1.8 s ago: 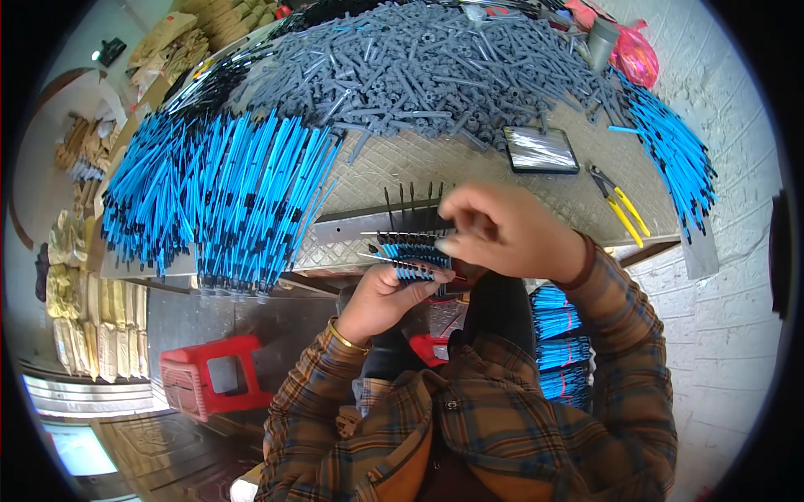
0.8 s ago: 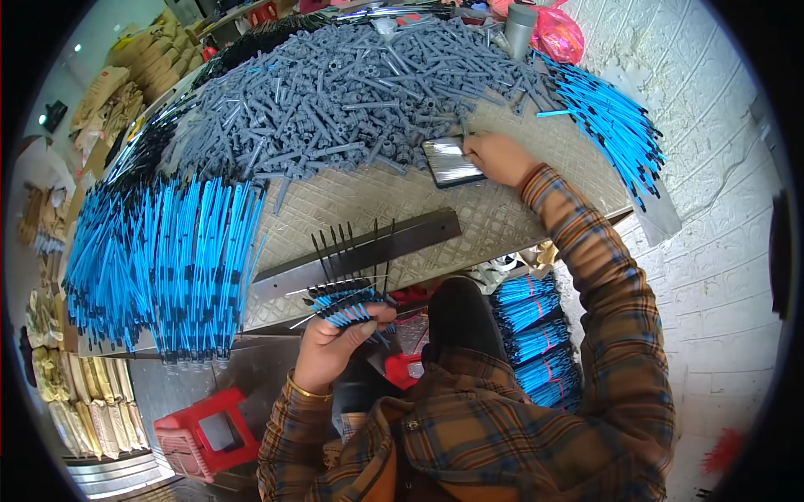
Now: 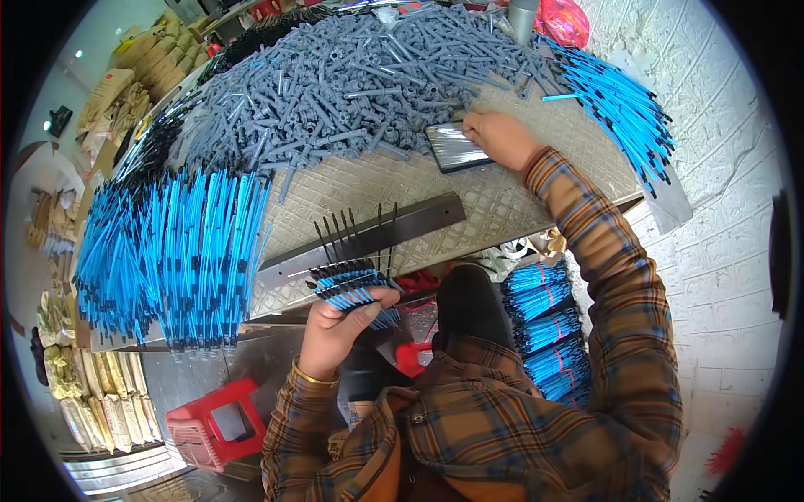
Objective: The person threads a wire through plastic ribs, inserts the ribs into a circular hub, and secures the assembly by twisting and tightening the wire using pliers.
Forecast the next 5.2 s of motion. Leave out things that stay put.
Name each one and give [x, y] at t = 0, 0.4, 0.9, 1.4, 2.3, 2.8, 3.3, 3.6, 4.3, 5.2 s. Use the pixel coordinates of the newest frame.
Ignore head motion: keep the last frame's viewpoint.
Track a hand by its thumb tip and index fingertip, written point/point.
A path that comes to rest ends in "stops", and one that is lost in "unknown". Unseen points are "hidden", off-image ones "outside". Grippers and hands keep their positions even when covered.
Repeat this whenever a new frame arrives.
bundle of blue and black ribs: [353, 287] [354, 282] [353, 282] [354, 282] [356, 282] [345, 279] [337, 280] [337, 280] [338, 283] [351, 292]
thin metal wire: [327, 267] [328, 263] [327, 262] [333, 262] [342, 261] [331, 259] [322, 257] [324, 257] [320, 258] [333, 269]
thin metal wire: [342, 285] [344, 280] [344, 280] [346, 282] [350, 286] [336, 284] [326, 278] [325, 280] [321, 277] [325, 286]
right hand: [470, 134]/[471, 130] [469, 133]/[471, 127] [434, 205]/[427, 199] [430, 205]/[419, 198] [399, 208]/[387, 204] [371, 216]/[362, 211] [350, 222]/[349, 219] [341, 223]/[337, 220] [331, 224]/[326, 221] [368, 241]/[360, 229]

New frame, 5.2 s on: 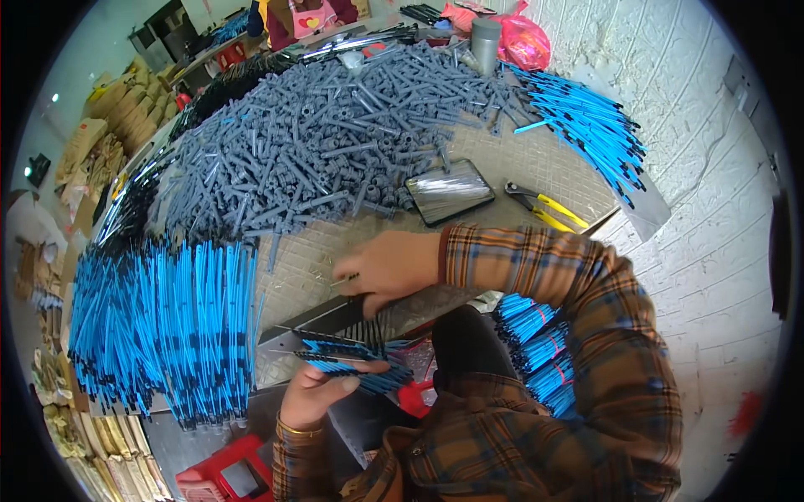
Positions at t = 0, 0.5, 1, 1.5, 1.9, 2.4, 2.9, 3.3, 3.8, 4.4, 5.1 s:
bundle of blue and black ribs: [358, 358] [400, 420] [412, 453] [396, 399] [376, 402] [373, 397] [383, 397] [401, 389] [397, 393] [369, 406] [365, 417]
grey plastic hub: hidden hidden hidden hidden hidden hidden hidden hidden [321, 309] [309, 393] [305, 404]
thin metal wire: [337, 338] [358, 348] [379, 357] [398, 365] [363, 357] [346, 362] [364, 355] [372, 353] [382, 352] [340, 366] [329, 383]
thin metal wire: [332, 355] [357, 361] [382, 366] [404, 369] hidden hidden hidden hidden hidden hidden hidden
left hand: [357, 383]/[369, 365] [390, 457]/[398, 442] [414, 477]/[415, 467] [399, 403]/[398, 401] [368, 404]/[356, 383] [319, 391]/[317, 385] [340, 273]/[339, 258] [399, 212]/[402, 195] [298, 299]/[314, 291] [294, 387]/[303, 380] [320, 415]/[301, 393]
right hand: [365, 303]/[355, 291] [419, 370]/[422, 362] [447, 442]/[417, 431] [396, 437]/[383, 408] [372, 410]/[370, 407] [363, 411]/[364, 409] [374, 407]/[370, 408] [390, 398]/[384, 399] [387, 402]/[381, 403] [359, 419]/[358, 415] [354, 429]/[350, 420]

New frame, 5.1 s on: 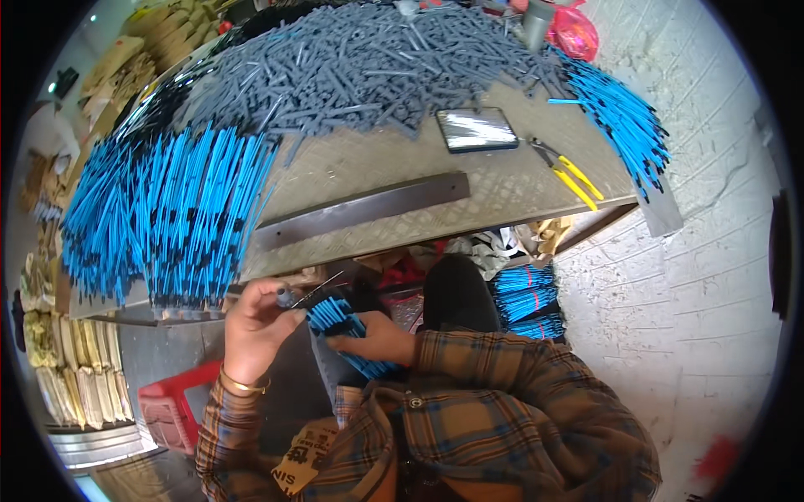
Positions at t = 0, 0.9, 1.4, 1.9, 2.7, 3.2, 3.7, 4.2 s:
grey plastic hub: [288, 297] [296, 286] [306, 295] [306, 292] [302, 293] [305, 295] stops
thin metal wire: [318, 287] [327, 279] [333, 279] [335, 278] [332, 277] [333, 279] stops
left hand: [300, 314]/[287, 285] [307, 306]/[296, 278] [312, 316]/[304, 281] [313, 311]/[302, 284] [305, 309]/[295, 286] [314, 315]/[303, 289] [322, 309]/[311, 283] [322, 312]/[314, 281]
right hand: [331, 343]/[329, 334] [339, 335]/[338, 334] [344, 330]/[338, 335] [343, 326]/[343, 339] stops

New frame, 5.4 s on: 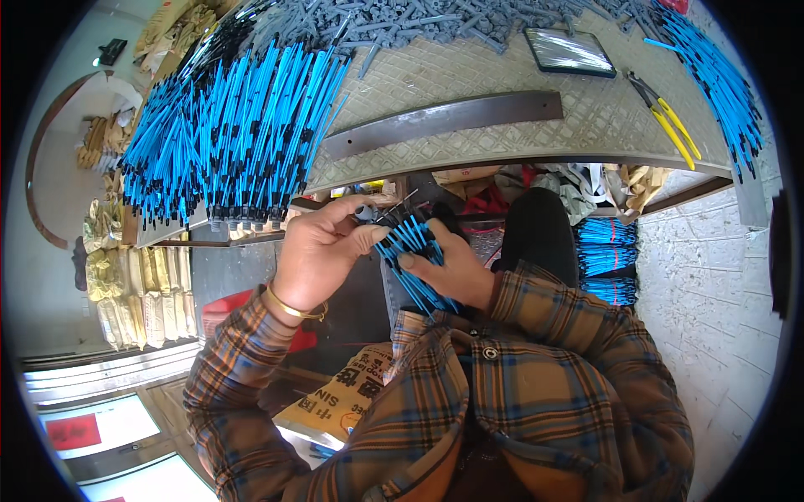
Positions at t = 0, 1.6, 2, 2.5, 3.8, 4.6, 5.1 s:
bundle of blue and black ribs: [415, 257] [450, 249] [452, 249] [458, 254] [439, 261] [432, 291] [494, 268]
grey plastic hub: [367, 216] [407, 201] [402, 206] [413, 206] [387, 221] [372, 263] [483, 251]
thin metal wire: [397, 206] [434, 192] [424, 200] [432, 200] [415, 211] hidden hidden
left hand: [381, 234]/[374, 203] [422, 225]/[431, 197] [415, 221]/[418, 178] [434, 213]/[431, 198] [419, 213]/[410, 214] [401, 256]/[387, 255] [502, 257]/[494, 253]
right hand: [406, 259]/[406, 252] [442, 241]/[440, 234] [440, 246]/[446, 248] [441, 252]/[458, 241] [452, 256]/[453, 244] [393, 259]/[386, 247] [562, 220]/[564, 209]

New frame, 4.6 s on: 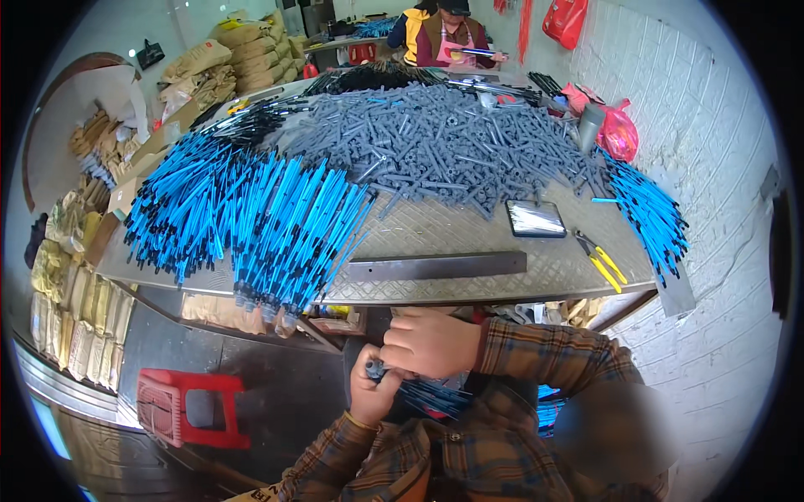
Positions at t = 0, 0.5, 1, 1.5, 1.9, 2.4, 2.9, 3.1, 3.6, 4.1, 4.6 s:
bundle of blue and black ribs: [427, 393] [464, 383] [466, 363] [466, 376] [458, 384] [443, 378] [442, 375] [444, 376] stops
grey plastic hub: [376, 370] [456, 370] [456, 357] [460, 368] [453, 377] [433, 367] [435, 366] [431, 354] [436, 352] [445, 365] [443, 367]
yellow-handled pliers: [601, 259] [601, 259] [597, 256] [548, 331] [529, 346] [501, 361] [494, 383] [490, 358] [498, 349] [498, 379] [510, 358]
left hand: [400, 367]/[390, 365] [471, 374]/[465, 371] [472, 358]/[467, 354] [474, 372]/[470, 365] [466, 381]/[463, 368] [463, 391]/[453, 361] [459, 393]/[457, 361] [462, 380]/[453, 353] [465, 379]/[459, 348] [469, 396]/[472, 364] [471, 387]/[473, 367]
right hand: [400, 367]/[397, 356] [518, 345]/[519, 337] [592, 282]/[592, 278] [547, 341]/[538, 329] [542, 360]/[541, 349] [509, 406]/[498, 361] [511, 403]/[484, 407] [512, 406]/[487, 402] [508, 401]/[485, 384] [510, 403]/[497, 418] [522, 383]/[511, 393]

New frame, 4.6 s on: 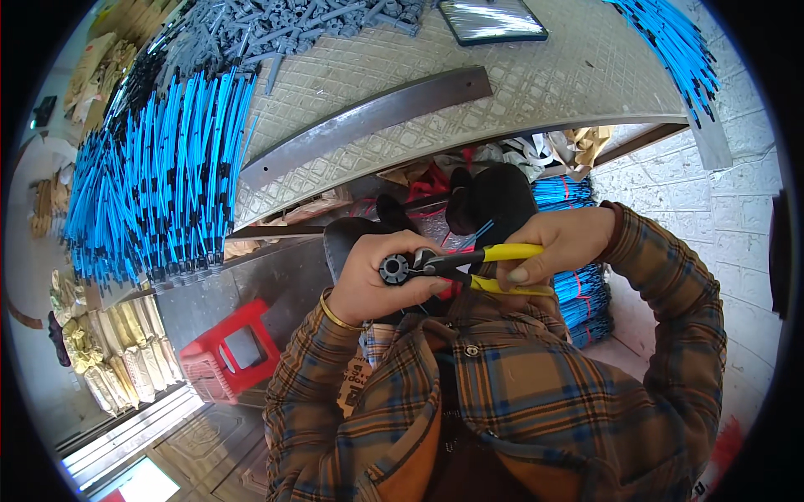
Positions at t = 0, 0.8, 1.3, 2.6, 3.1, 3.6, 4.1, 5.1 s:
bundle of blue and black ribs: [408, 281] [413, 289] [397, 278] [394, 297] [397, 295] [398, 295] [387, 299] [399, 290]
grey plastic hub: [394, 269] [387, 266] [341, 249] [344, 281] [353, 284] [356, 283] [342, 278] [361, 266]
yellow-handled pliers: [475, 266] [471, 259] [427, 233] [435, 281] [439, 278] [436, 278] [418, 272] [449, 246]
left hand: [440, 290]/[439, 257] [438, 284]/[434, 256] [368, 245]/[368, 188] [396, 296]/[384, 269] [400, 302]/[387, 274] [403, 298]/[390, 272] [396, 296]/[383, 273] [404, 286]/[397, 263]
right hand: [514, 278]/[503, 285] [502, 285]/[496, 275] [450, 264]/[449, 241] [471, 308]/[471, 296] [478, 313]/[478, 290] [479, 310]/[491, 283] [419, 296]/[428, 302] [484, 268]/[492, 241]

